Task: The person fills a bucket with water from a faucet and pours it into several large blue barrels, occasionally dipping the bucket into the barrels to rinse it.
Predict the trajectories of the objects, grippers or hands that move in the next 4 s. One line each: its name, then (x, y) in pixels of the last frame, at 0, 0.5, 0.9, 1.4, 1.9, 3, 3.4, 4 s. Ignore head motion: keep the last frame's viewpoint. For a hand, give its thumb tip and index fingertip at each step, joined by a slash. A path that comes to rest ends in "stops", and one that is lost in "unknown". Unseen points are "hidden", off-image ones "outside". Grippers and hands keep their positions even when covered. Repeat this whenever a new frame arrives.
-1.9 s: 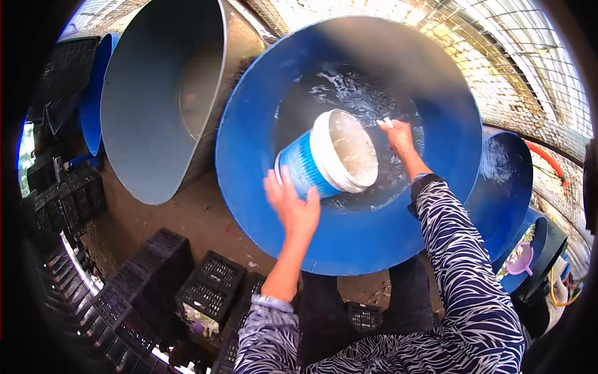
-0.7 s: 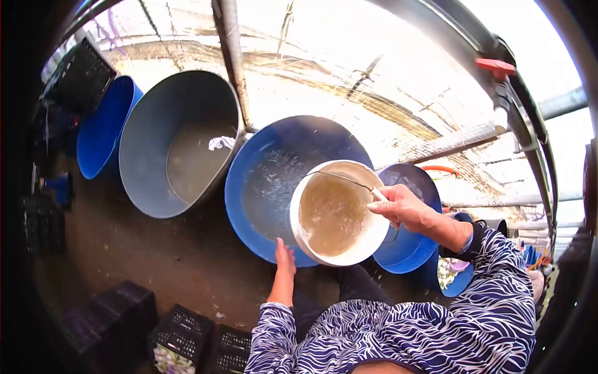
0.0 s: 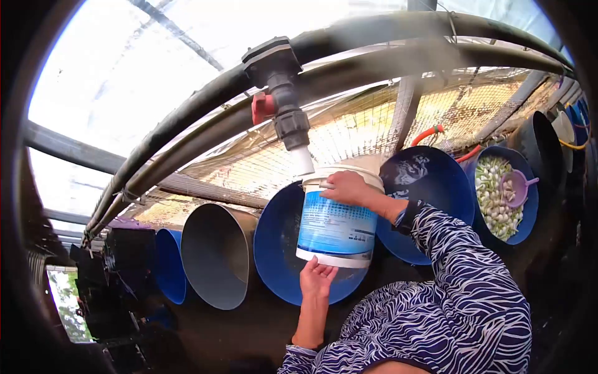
white plastic bucket with blue label: (338, 217) (340, 204) (334, 222) (325, 244) (322, 253) (315, 249) (314, 250) (326, 229)
left hand: (314, 257)/(321, 258) (291, 248)/(301, 243) (300, 265)/(308, 265) (314, 269)/(318, 270) (318, 282)/(317, 284) (277, 275)/(274, 275) stops
right hand: (323, 196)/(332, 189) (319, 189)/(327, 183) (315, 230)/(320, 218) (341, 219)/(345, 212) (337, 226)/(335, 210) (323, 236)/(325, 229) (328, 235)/(330, 232) (334, 193)/(340, 194)

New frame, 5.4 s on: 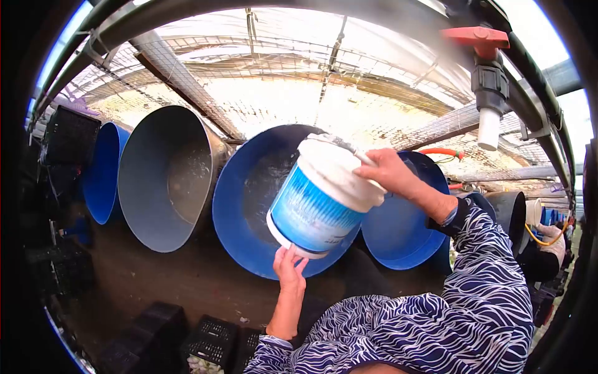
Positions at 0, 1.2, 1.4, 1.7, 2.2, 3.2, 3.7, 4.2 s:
white plastic bucket with blue label: (324, 198) (278, 224) (274, 225) (275, 216) (282, 204) (300, 184) (296, 212) (345, 197)
left hand: (292, 246)/(290, 244) (277, 257)/(266, 253) (282, 236)/(265, 236) (282, 221)/(265, 228) (291, 215)/(269, 223) (243, 238)/(221, 225) (260, 240)/(240, 230) (303, 234)/(303, 232)
right hand: (358, 172)/(358, 168) (288, 221)/(298, 193) (286, 215)/(296, 197) (283, 210)/(293, 197) (297, 192)/(301, 190) (311, 175)/(315, 180) (320, 211)/(327, 215) (383, 156)/(385, 164)

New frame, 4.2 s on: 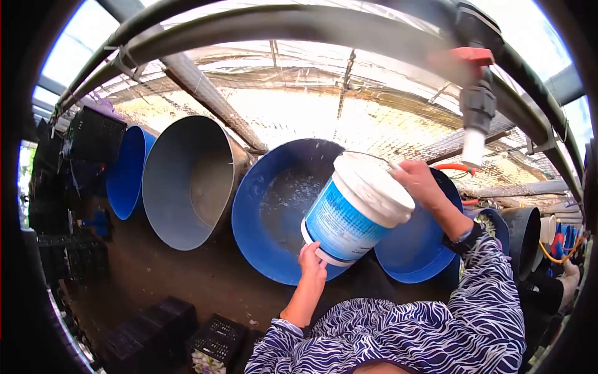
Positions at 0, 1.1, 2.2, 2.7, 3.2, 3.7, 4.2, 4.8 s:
white plastic bucket with blue label: (356, 209) (357, 221) (315, 189) (312, 193) (301, 224) (289, 227) (286, 224) (306, 201)
left hand: (315, 242)/(315, 240) (306, 242)/(289, 233) (244, 246)/(238, 243) stops
right hand: (392, 171)/(394, 179) (388, 202)/(390, 197) (312, 212)/(313, 208) (311, 215)/(315, 211) (304, 216)/(317, 200) (291, 214)/(298, 206) (284, 208)/(292, 201) (315, 187)/(317, 183)

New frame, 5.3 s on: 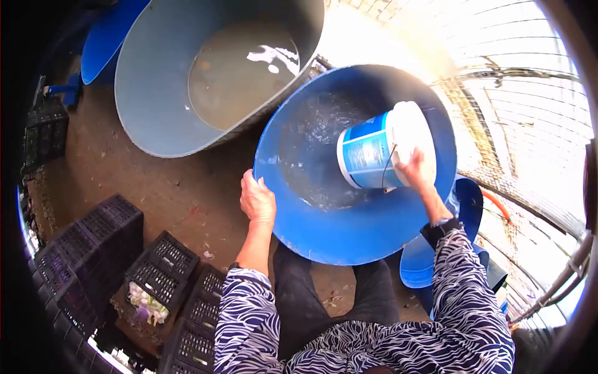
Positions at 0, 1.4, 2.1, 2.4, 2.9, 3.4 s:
white plastic bucket with blue label: (386, 149) (507, 238) (331, 179) (327, 168) (365, 140) (391, 160)
left hand: (261, 180)/(251, 170) (517, 309)/(522, 274) (269, 190)/(253, 186) (270, 193)/(255, 186) (276, 193)/(255, 186) (279, 192)/(251, 185)
right hand: (399, 162)/(411, 150) (537, 224)/(534, 204) (363, 159)/(359, 154) (352, 146)/(351, 144) (390, 131)/(395, 127) (397, 165)/(406, 161)

